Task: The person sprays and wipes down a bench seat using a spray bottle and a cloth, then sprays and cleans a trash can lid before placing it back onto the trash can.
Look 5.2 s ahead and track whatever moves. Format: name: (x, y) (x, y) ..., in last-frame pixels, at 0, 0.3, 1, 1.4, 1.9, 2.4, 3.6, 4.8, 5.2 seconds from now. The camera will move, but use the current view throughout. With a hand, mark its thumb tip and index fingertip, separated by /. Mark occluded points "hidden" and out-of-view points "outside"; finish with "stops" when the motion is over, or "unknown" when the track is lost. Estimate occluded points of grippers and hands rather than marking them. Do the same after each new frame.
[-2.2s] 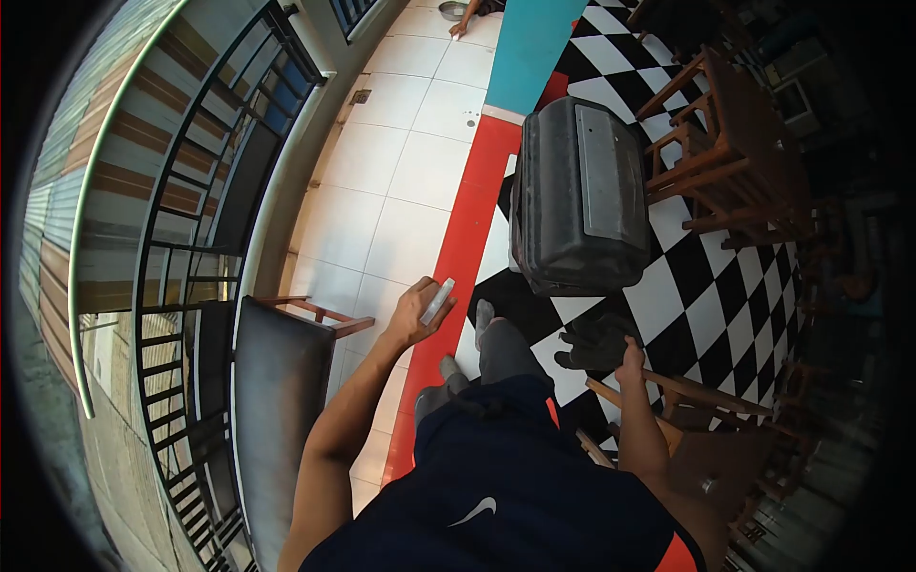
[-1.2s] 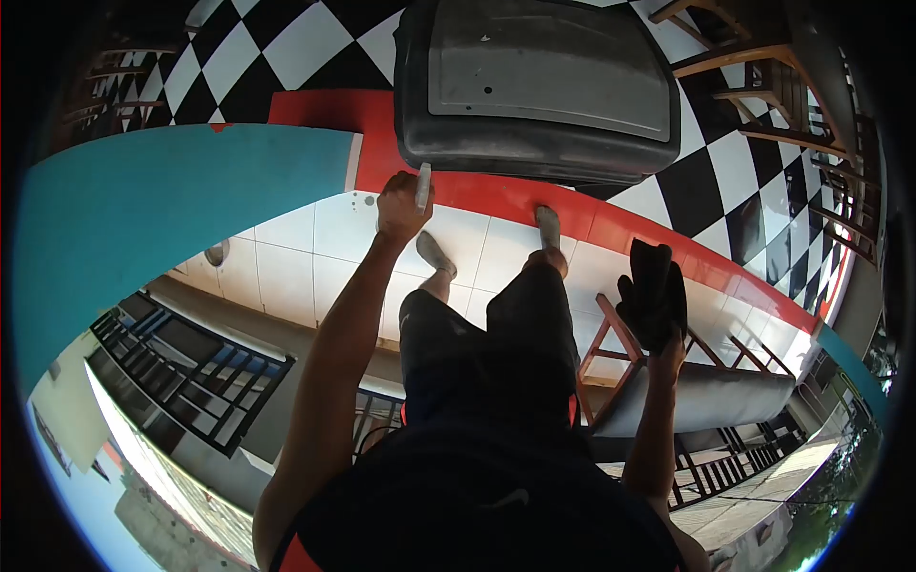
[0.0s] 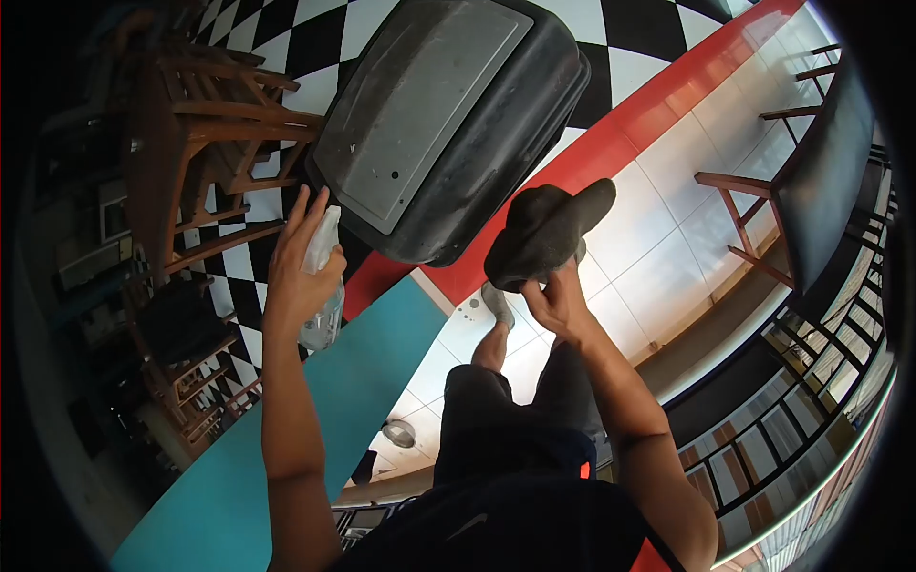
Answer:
clear spray bottle: (322, 286) (347, 257) (362, 256) (361, 253) (360, 251) (364, 248) (376, 254) (432, 285) (540, 223)
dark gray cloth: (544, 232) (500, 123) (549, 97) (555, 58) (567, 66) (515, 69) (574, 75) (559, 201) (690, 171)
left hand: (331, 251)/(322, 191) (352, 243)/(363, 178) (357, 243)/(362, 182) (353, 241)/(361, 182) (355, 241)/(360, 182) (362, 237)/(369, 176) (366, 238)/(366, 178) (428, 260)/(425, 254) (542, 184)/(530, 203)
right hand: (527, 277)/(517, 255) (546, 51)/(540, 44) (510, 84)/(529, 68) (535, 33)/(559, 15) (525, 32)/(551, 9) (476, 78)/(508, 41) (559, 54)/(555, 36) (545, 205)/(553, 168) (680, 186)/(675, 151)

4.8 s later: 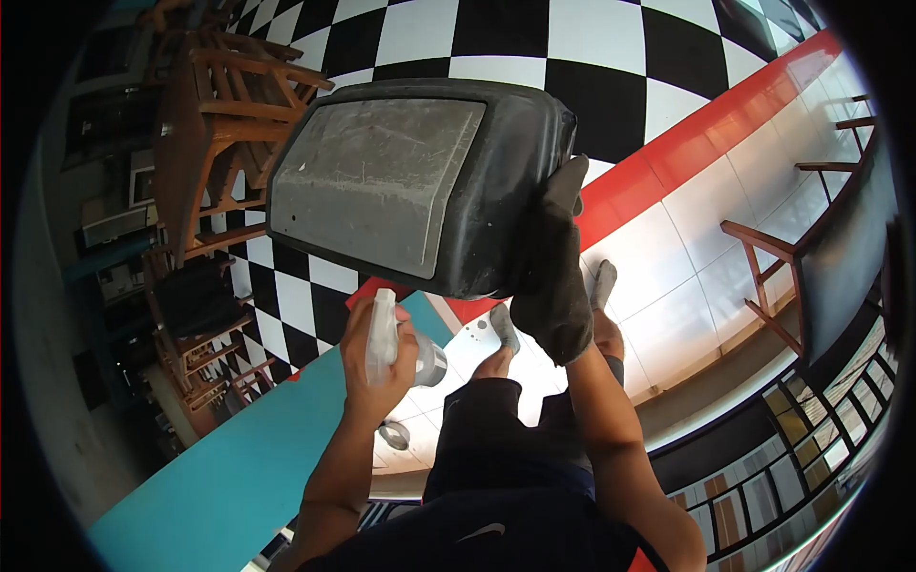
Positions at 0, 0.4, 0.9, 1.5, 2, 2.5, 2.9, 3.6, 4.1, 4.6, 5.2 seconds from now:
clear spray bottle: (402, 350) (519, 299) (523, 315) (385, 321) (378, 315) (386, 316) (391, 307) (391, 303) (387, 309) (398, 309) (410, 285)
dark gray cloth: (554, 265) (698, 252) (684, 246) (467, 237) (478, 231) (538, 152) (542, 106) (468, 216) (528, 250) (551, 190) (547, 119)
left hand: (402, 326)/(400, 320) (529, 258)/(515, 275) (533, 290)/(524, 301) (383, 308)/(359, 257) (378, 308)/(362, 254) (382, 311)/(366, 254) (386, 302)/(368, 244) (388, 306)/(368, 247) (386, 304)/(369, 247) (389, 298)/(371, 241) (403, 277)/(380, 222)
right hand: (540, 267)/(554, 230) (683, 269)/(686, 227) (657, 234)/(655, 191) (426, 278)/(427, 242) (434, 262)/(452, 226) (499, 177)/(513, 149) (513, 107)/(518, 87) (424, 271)/(423, 235) (468, 245)/(475, 218) (519, 202)/(526, 177) (514, 136)/(509, 119)

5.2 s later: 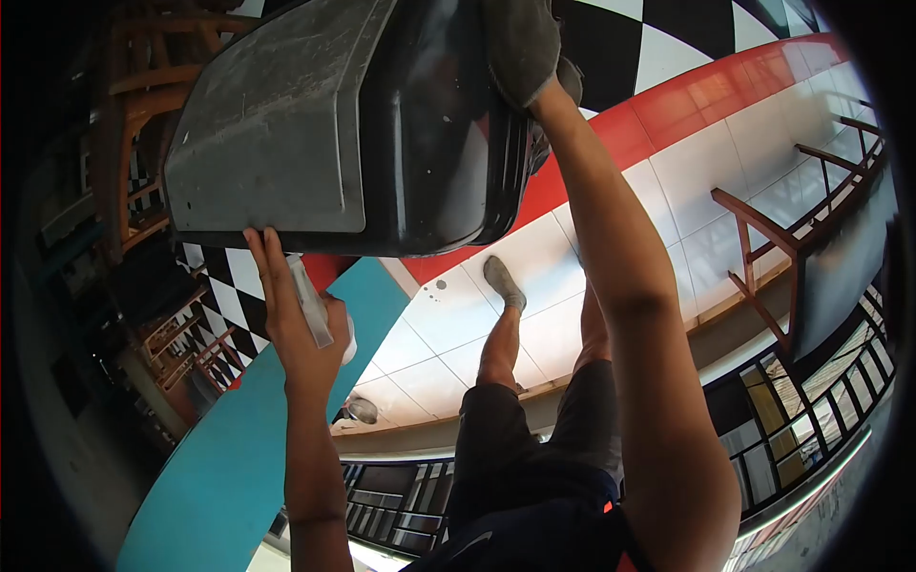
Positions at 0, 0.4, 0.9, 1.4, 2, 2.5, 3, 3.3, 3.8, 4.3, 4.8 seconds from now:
clear spray bottle: (323, 312) (325, 304) (313, 307) (239, 282) (409, 397) (503, 229) (463, 284) (396, 375) (235, 326) (235, 322) (256, 321)
dark gray cloth: (525, 54) (512, 136) (504, 4) (523, 200) (523, 151) (733, 198) (739, 160) outside (436, 236) (398, 292) (481, 168)
black trash can with gray swing lid: (348, 122) (326, 145) (328, 143) (361, 118) (367, 150) (361, 144) stops
left hand: (316, 294)/(267, 229) (328, 297)/(264, 234) (320, 296)/(238, 258) (229, 255)/(220, 217) (422, 383)/(415, 378) (507, 193)/(495, 206) (473, 251)/(461, 259) (396, 352)/(389, 352) (215, 297)/(200, 245) (219, 291)/(199, 244) (237, 294)/(214, 240)
right hand: (477, 76)/(471, 52) (448, 126)/(454, 81) outside (482, 197)/(504, 153) (562, 140)/(558, 96) (755, 211)/(748, 159) (733, 170)/(734, 122) outside (386, 303)/(382, 281) (366, 330)/(357, 305) (434, 181)/(441, 148)

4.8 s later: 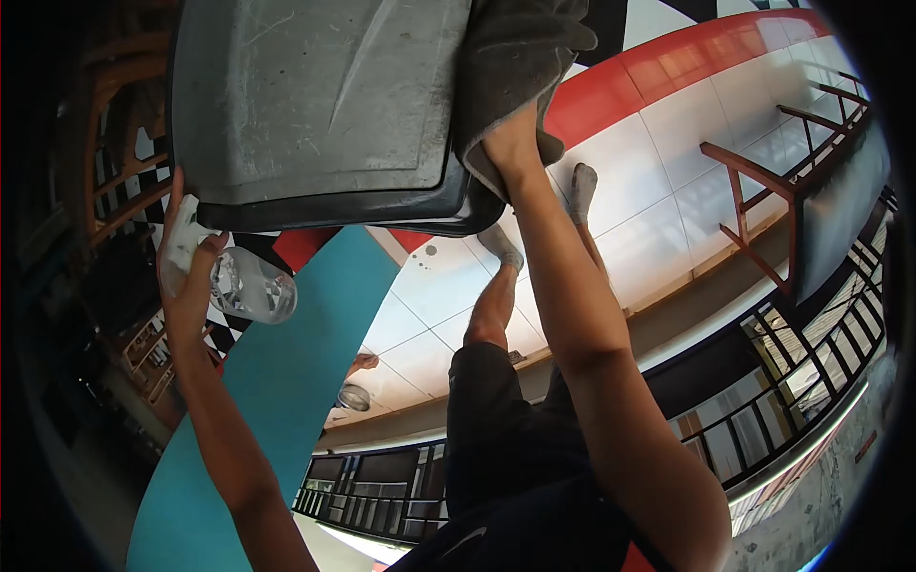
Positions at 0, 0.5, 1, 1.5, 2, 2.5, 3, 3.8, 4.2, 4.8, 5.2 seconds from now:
clear spray bottle: (236, 275) (232, 274) (237, 272) (227, 271) (319, 276) outside (290, 20) (315, 273) (316, 288) (264, 286) (283, 231)
dark gray cloth: (515, 74) outside outside outside hidden hidden hidden hidden (185, 154) (200, 27) (199, 26)
left hand: (213, 239)/(185, 174) (213, 239)/(181, 178) (222, 233)/(180, 183) (217, 235)/(182, 185) (243, 177)/(272, 213) unknown
right hand: (464, 86)/(468, 56) outside outside (530, 14)/outside unknown

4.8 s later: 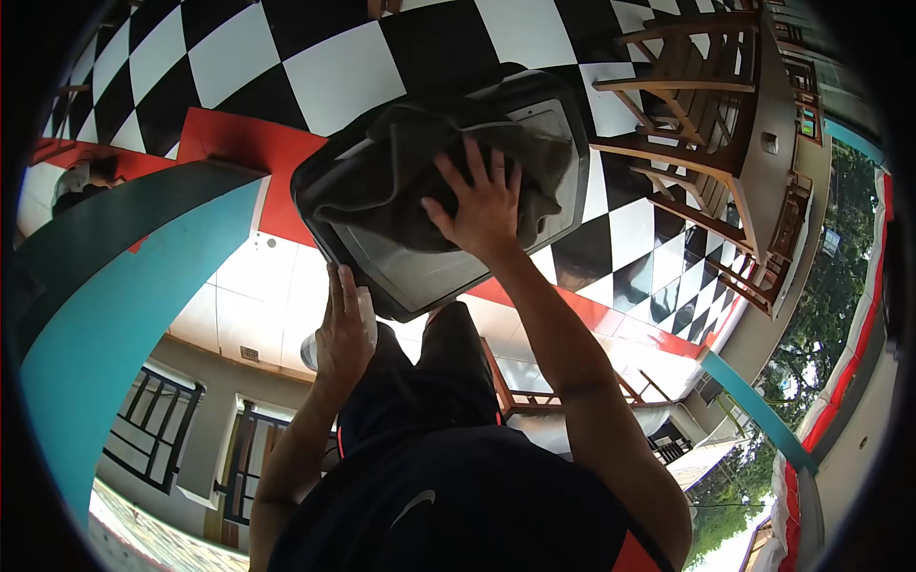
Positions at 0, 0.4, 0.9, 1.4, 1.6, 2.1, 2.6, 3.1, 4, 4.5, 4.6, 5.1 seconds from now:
clear spray bottle: (338, 336) (360, 324) (374, 329) (382, 326) (382, 324) (342, 351) (428, 339) (505, 313) (330, 256) (333, 266) (335, 264) (356, 271)
dark gray cloth: (437, 174) (438, 178) (576, 143) (578, 152) (594, 194) (466, 189) (644, 194) (653, 352) (459, 262) (432, 262) (440, 255) (511, 264)
left hand: (365, 304)/(343, 262) (369, 318)/(346, 268) (376, 320)/(348, 266) (383, 318)/(349, 260) (382, 315)/(351, 257) (354, 345)/(351, 333) (435, 321)/(427, 328) (525, 281)/(515, 279) (327, 256)/(388, 216) (331, 262)/(374, 230) (341, 261)/(380, 229) (342, 265)/(406, 224)
right hand: (428, 199)/(438, 156) (371, 231)/(384, 174) (593, 160)/(583, 141) (578, 161)/(568, 145) (553, 194)/(559, 171) (475, 191)/(474, 160) (685, 224)/(668, 198) (677, 358)/(666, 339) (374, 292)/(388, 260) (353, 290)/(372, 260) (373, 257)/(404, 218) (496, 224)/(543, 229)

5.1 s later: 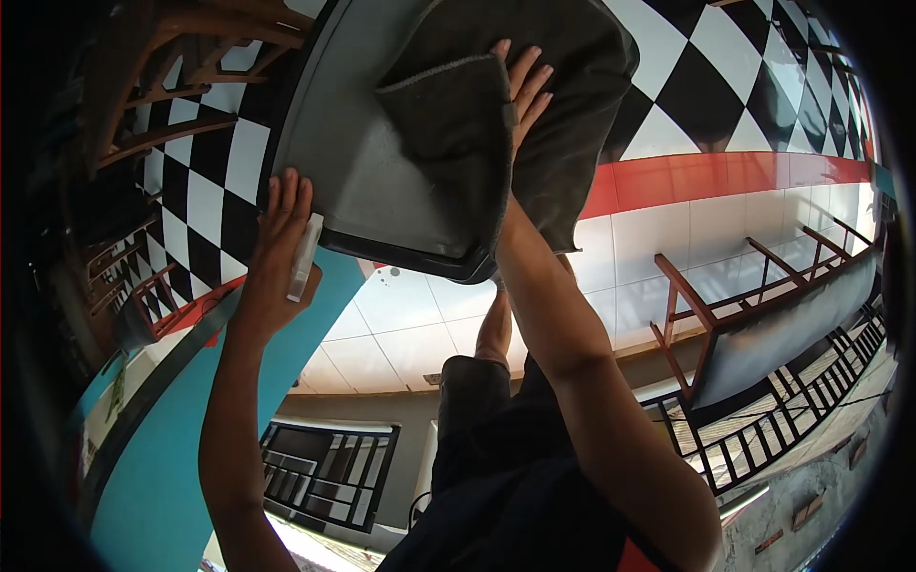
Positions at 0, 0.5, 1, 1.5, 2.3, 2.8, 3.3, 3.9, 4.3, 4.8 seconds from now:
clear spray bottle: (305, 260) (303, 258) (307, 259) (293, 249) (312, 252) (314, 250) (317, 246) (317, 247) (433, 331) (524, 257)
dark gray cloth: (508, 122) (466, 119) (495, 84) (453, 6) outside (561, 105) (506, 148) (587, 63) (597, 229) (709, 256)
left hand: (305, 262)/(309, 179) (303, 262)/(305, 179) (303, 262)/(304, 179) (295, 251)/(293, 169) (317, 248)/(311, 166) (315, 249)/(307, 167) (315, 247)/(310, 163) (315, 247)/(313, 160) (447, 315)/(441, 297) (547, 229)/(530, 231)
right hand: (430, 91)/(504, 46) (403, 107)/(444, 39) (504, 29)/(555, 37) outside outside (551, 81)/(572, 70) (483, 129)/(515, 81) (542, 56)/(572, 37) (584, 202)/(571, 174) (696, 251)/(683, 221)

